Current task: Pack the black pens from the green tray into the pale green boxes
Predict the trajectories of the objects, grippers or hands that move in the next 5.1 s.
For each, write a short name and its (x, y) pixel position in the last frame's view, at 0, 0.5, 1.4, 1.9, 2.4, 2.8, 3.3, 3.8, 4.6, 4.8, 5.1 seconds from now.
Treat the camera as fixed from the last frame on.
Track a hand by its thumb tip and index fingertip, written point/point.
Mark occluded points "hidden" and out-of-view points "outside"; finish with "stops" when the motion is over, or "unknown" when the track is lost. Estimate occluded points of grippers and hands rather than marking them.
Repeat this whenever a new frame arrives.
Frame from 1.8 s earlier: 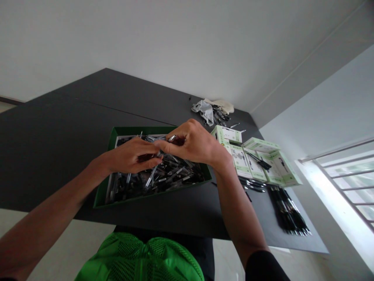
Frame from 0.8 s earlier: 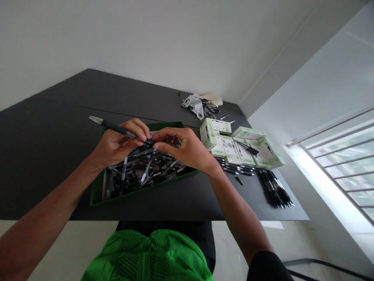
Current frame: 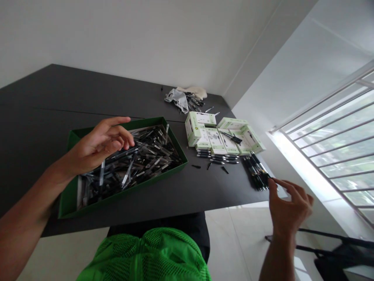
small black pen part: hidden hidden hidden hidden hidden hidden (218, 152) (221, 144) (223, 144) (223, 141) (225, 140)
left hand: (123, 145)/(131, 120) (122, 143)/(133, 124) (123, 143)/(134, 126) (124, 145)/(136, 129) (125, 145)/(138, 140) (110, 141)/(123, 136) (120, 143)/(132, 142) (127, 148)/(137, 149) (127, 149)/(138, 150) (127, 148)/(137, 150) (125, 147)/(133, 149)
right hand: (271, 179)/(272, 179) (267, 179)/(267, 180) (261, 178)/(264, 178) (233, 169)/(230, 166) (224, 149)/(220, 149) (219, 158)/(217, 157) (217, 154)/(217, 149) (223, 146)/(220, 145) (224, 146)/(223, 144) (223, 142)/(222, 142) (227, 141)/(226, 140)

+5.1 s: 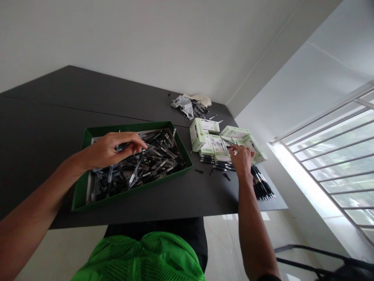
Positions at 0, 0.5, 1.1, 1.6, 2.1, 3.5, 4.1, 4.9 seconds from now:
black pen body with refill: (236, 145) (236, 145) (236, 145) (236, 145) (236, 145) (236, 145) (235, 145) (238, 138)
left hand: (137, 147)/(144, 149) (126, 148)/(132, 160) (125, 148)/(134, 160) (126, 147)/(134, 161) (132, 144)/(136, 158) (134, 137)/(133, 146) stops
right hand: (230, 149)/(228, 148) (246, 157)/(241, 152) (275, 174)/(272, 167) (242, 172)/(239, 173) (238, 163)/(234, 159) (233, 147)/(234, 143) (234, 148)/(233, 144) (238, 141)/(238, 141)

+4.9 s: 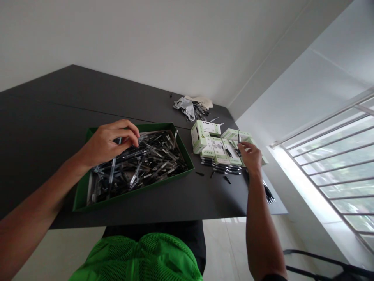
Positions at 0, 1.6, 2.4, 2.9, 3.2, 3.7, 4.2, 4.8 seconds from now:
black pen body with refill: (239, 141) (139, 132) (140, 138) (140, 138) (141, 135) (139, 135) (141, 135) (144, 138)
left hand: (137, 138)/(135, 147) (140, 143)/(143, 138) (144, 148)/(145, 143) stops
right hand: (239, 144)/(238, 144) (217, 146)/(215, 146) (220, 132)/(220, 133) (150, 115)/(154, 119) (149, 116)/(152, 119) (146, 121)/(148, 123) (201, 113)/(197, 108) (223, 170)/(220, 168)

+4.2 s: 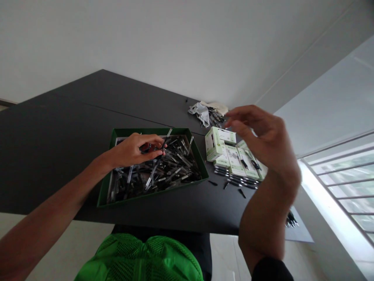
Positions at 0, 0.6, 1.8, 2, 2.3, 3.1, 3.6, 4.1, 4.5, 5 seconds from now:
pen barrel with black grip and silver tip: hidden (238, 182) (236, 108) (194, 109) (188, 116) (173, 126) (171, 131) (168, 128) stops
right hand: (228, 124)/(223, 118) (239, 182)/(235, 180) (234, 105)/(225, 108) (191, 104)/(189, 108) (184, 111)/(181, 114) (167, 126)/(167, 127) (158, 131)/(177, 136) (171, 132)/(160, 124) (160, 137)/(158, 124) (162, 137)/(164, 131)

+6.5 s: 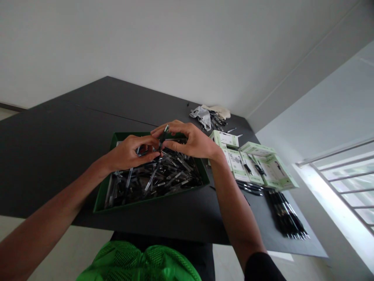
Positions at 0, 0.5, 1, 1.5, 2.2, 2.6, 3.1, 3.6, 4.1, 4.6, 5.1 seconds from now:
black pen body with refill: (160, 150) (160, 149) (157, 144) (150, 146) (288, 219) (281, 221) (278, 218) (276, 217) (276, 214) stops
pen barrel with black grip and silver tip: (164, 135) (162, 130) (153, 124) (127, 137) (279, 202) (271, 205) (270, 204) stops
left hand: (160, 154)/(158, 152) (160, 153)/(158, 150) (158, 149)/(155, 145) (158, 152)/(158, 145) (157, 146)/(165, 128) (156, 145)/(164, 129) (155, 145)/(162, 130) (155, 145)/(162, 130) (155, 146)/(162, 133) (155, 146)/(162, 135) (155, 146)/(163, 137)
right hand: (161, 146)/(154, 141) (155, 142)/(151, 136) (153, 134)/(153, 131) (161, 154)/(160, 149) (291, 228)/(289, 228) (283, 227)/(281, 226) (281, 222)/(277, 223) (280, 220)/(277, 221) (278, 218)/(276, 221) (276, 215)/(275, 218) (277, 215)/(276, 218)

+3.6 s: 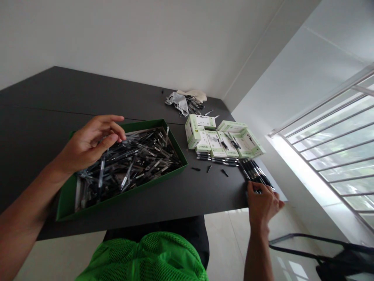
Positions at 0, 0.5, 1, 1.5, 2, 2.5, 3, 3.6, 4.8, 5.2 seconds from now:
left hand: (119, 137)/(124, 119) (119, 137)/(125, 122) (119, 137)/(125, 124) (119, 138)/(127, 126) (120, 139)/(128, 129) (121, 140)/(130, 131) (121, 141)/(130, 132) (122, 142)/(132, 134) (124, 143)/(134, 139) (124, 143)/(133, 141)
right hand: (252, 182)/(251, 184) (250, 181)/(250, 184) (250, 179)/(250, 182) (250, 179)/(250, 181) (239, 169)/(238, 173) (219, 164)/(216, 162) (226, 153)/(223, 149) (216, 139)/(217, 140) (250, 152)/(246, 152) (233, 142)/(235, 139)

